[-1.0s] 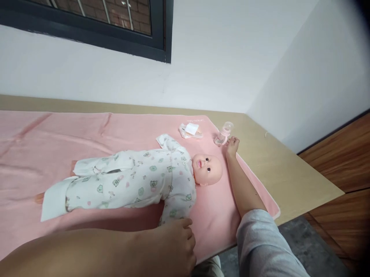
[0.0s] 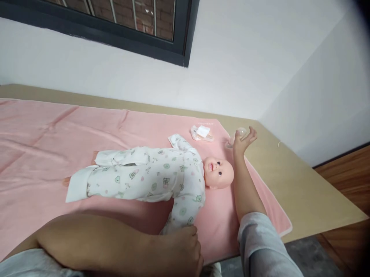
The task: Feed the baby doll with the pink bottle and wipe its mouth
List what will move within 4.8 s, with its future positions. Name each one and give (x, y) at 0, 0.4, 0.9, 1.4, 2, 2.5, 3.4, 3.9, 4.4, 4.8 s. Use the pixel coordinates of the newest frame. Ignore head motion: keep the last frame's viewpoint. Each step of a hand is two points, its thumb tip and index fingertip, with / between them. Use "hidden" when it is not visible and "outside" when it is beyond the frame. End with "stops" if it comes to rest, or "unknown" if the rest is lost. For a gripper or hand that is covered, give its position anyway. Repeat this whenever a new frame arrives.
pink baby bottle: (232, 142) (233, 143) (232, 142) (233, 143) (233, 143) (233, 143) (232, 141) (232, 140) (227, 125) (189, 146)
clear dome bottle cap: (242, 133) (241, 135) (240, 134) (240, 134) (240, 134) (240, 134) (240, 133) (241, 132) (243, 111) (207, 131)
left hand: (190, 267)/(191, 261) (191, 268)/(192, 260) (193, 268)/(193, 260) (193, 268)/(194, 259) (193, 268)/(194, 259) (192, 269)/(195, 260) (192, 269)/(194, 260) (192, 270)/(194, 261) (205, 231)/(220, 220) (186, 163)/(182, 125)
right hand: (237, 133)/(249, 128) (231, 139)/(248, 133) (232, 139)/(247, 134) (233, 138)/(247, 135) (233, 136)/(247, 136) (234, 135)/(246, 132) (230, 141)/(248, 129) (229, 137)/(249, 127) (224, 121)/(253, 93) (185, 155)/(210, 108)

